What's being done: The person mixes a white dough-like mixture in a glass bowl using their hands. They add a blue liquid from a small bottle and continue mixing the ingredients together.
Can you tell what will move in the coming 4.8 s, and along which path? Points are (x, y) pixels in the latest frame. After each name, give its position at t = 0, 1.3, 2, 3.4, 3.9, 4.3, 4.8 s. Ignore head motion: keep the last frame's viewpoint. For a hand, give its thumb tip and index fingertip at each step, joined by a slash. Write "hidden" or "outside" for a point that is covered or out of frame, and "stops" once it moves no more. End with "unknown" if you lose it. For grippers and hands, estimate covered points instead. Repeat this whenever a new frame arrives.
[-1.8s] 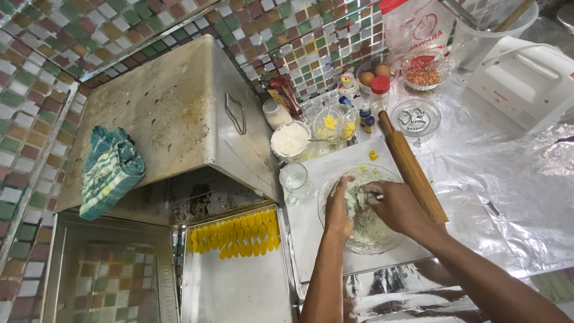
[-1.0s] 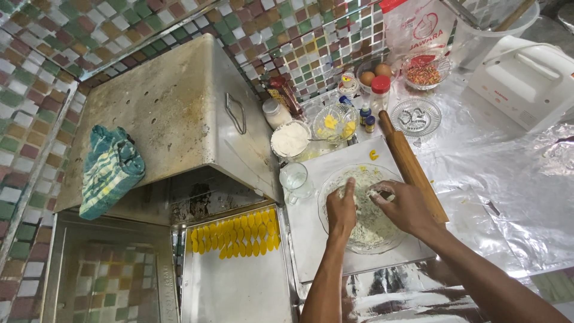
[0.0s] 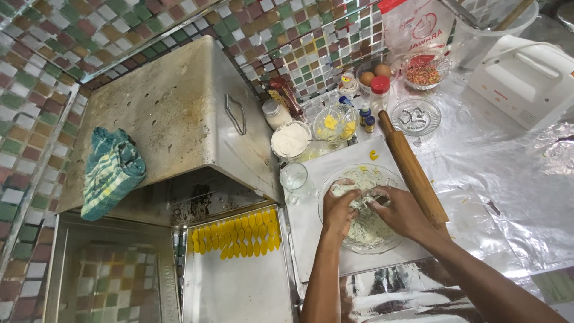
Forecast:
pale blue-green dough: (355, 198) (360, 204) (364, 216) stops
left hand: (361, 190)/(352, 182) (352, 188)/(349, 182) (341, 188)/(336, 179) (346, 189)/(345, 183) (370, 211)/(365, 188) (360, 200)/(361, 198) (367, 208)/(369, 199)
right hand: (368, 202)/(365, 196) (377, 195)/(371, 191) (379, 197)/(376, 188) (373, 198)/(366, 191) (386, 174)/(374, 170) stops

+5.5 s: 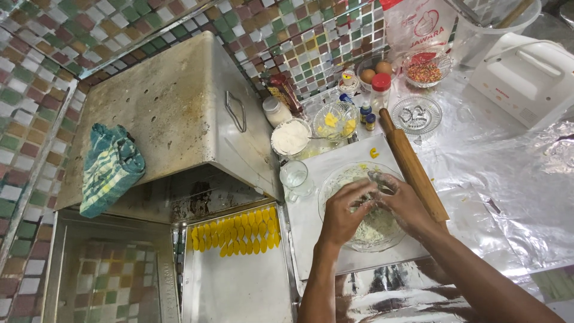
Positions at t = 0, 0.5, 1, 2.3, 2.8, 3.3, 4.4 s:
left hand: (370, 201)/(374, 181) (363, 197)/(368, 189) (362, 194)/(364, 193) (362, 207)/(366, 201) (352, 195)/(351, 189) (365, 202)/(367, 191) (346, 195)/(349, 188)
right hand: (370, 195)/(370, 177) (372, 193)/(369, 178) (372, 191)/(365, 180) (364, 207)/(362, 176) (371, 187)/(368, 183) (388, 165)/(361, 175) (368, 205)/(383, 210)

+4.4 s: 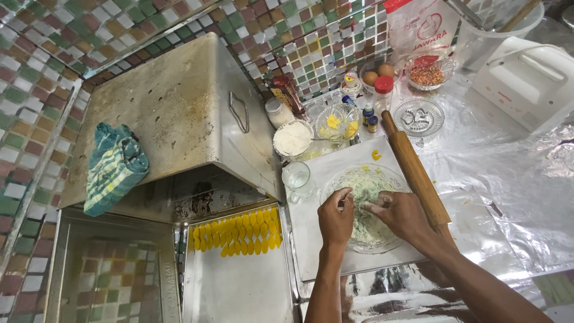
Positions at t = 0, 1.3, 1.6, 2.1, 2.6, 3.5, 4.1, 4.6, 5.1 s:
right hand: (370, 207)/(385, 212) (370, 209)/(363, 199) (370, 206)/(358, 197) (363, 192)/(377, 211) (373, 179)/(362, 185) (374, 187)/(367, 186) (372, 195)/(376, 190) (375, 201)/(373, 198) (372, 208)/(366, 197)

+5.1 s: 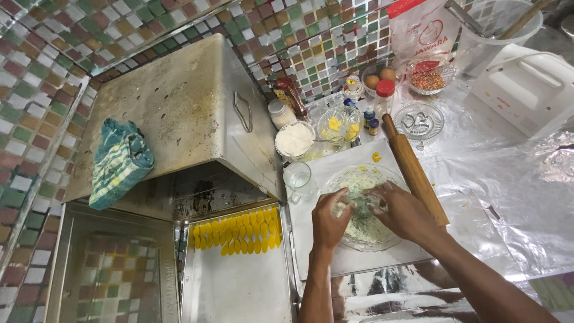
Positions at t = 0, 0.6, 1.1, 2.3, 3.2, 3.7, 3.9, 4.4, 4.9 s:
small blue food coloring bottle: (369, 118) (369, 118) (370, 121) (355, 175) (360, 191) (359, 201) (362, 200) (369, 189) (370, 191)
small white bottle cap: hidden hidden hidden (358, 159) (354, 177) (343, 189) (343, 189) (338, 188) (343, 192)
left hand: (351, 204)/(348, 188) (353, 209)/(357, 196) (350, 203)/(348, 189) (368, 190)/(343, 171) (347, 188)/(323, 163) (352, 190)/(337, 163) (352, 188)/(332, 162) (341, 185)/(325, 167) (352, 195)/(339, 170)
right hand: (372, 209)/(367, 199) (368, 160)/(367, 155) (371, 110)/(381, 108) (356, 167)/(358, 158) (363, 202)/(355, 183) (363, 210)/(349, 196) (365, 206)/(352, 183) (374, 198)/(368, 165) (378, 196)/(372, 165)

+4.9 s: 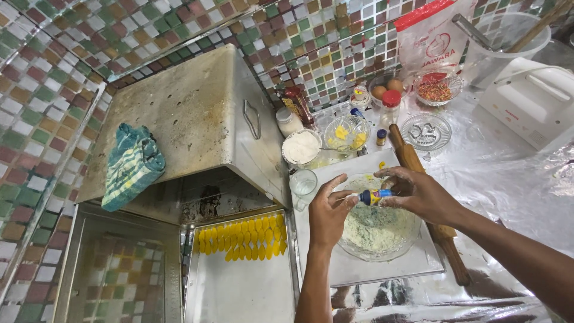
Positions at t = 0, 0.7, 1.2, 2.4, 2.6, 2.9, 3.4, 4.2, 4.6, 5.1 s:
small blue food coloring bottle: (375, 196) (383, 196) (387, 194) (403, 212) (413, 211) (403, 194) (381, 194) (374, 190) (376, 189) (373, 193)
small white bottle cap: (349, 197) (336, 193) (338, 193) (336, 193) (337, 193) (338, 193) (338, 193) (337, 192) (337, 191) (346, 192)
left hand: (358, 201)/(344, 176) (342, 188)/(330, 173) (344, 187)/(332, 172) (342, 189)/(333, 176) (344, 188)/(334, 175) (344, 188)/(334, 175) (343, 187)/(331, 172) (343, 187)/(331, 173) (342, 185)/(330, 170) (350, 189)/(336, 173)
right hand: (383, 202)/(377, 171) (390, 202)/(383, 169) (394, 199)/(389, 169) (407, 221)/(396, 193) (417, 220)/(405, 189) (408, 204)/(402, 175) (386, 200)/(381, 175) (378, 196)/(375, 174) (383, 192)/(379, 167) (384, 192)/(378, 173)

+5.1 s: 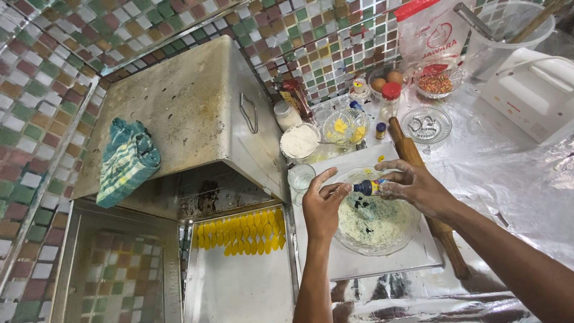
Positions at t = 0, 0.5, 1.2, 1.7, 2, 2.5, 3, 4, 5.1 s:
small blue food coloring bottle: (372, 188) (374, 188) (374, 189) (380, 199) (373, 196) (373, 196) (378, 193) (373, 130) (373, 134)
small white bottle cap: (345, 187) (353, 185) (354, 186) (360, 191) (356, 188) (353, 183) (357, 180) hidden (374, 125)
left hand: (349, 184)/(334, 168) (361, 183)/(336, 161) (354, 186)/(337, 162) (364, 192)/(347, 164) (358, 189)/(343, 163) (354, 184)/(342, 162) (361, 184)/(351, 166) (371, 132)/(377, 118) (337, 150)/(335, 138)
right hand: (383, 187)/(377, 167) (382, 185)/(378, 171) (381, 186)/(375, 173) (386, 186)/(374, 192) (373, 201)/(368, 194) (379, 192)/(370, 206) (381, 180)/(371, 190) (376, 199)/(365, 206) (393, 183)/(384, 194)

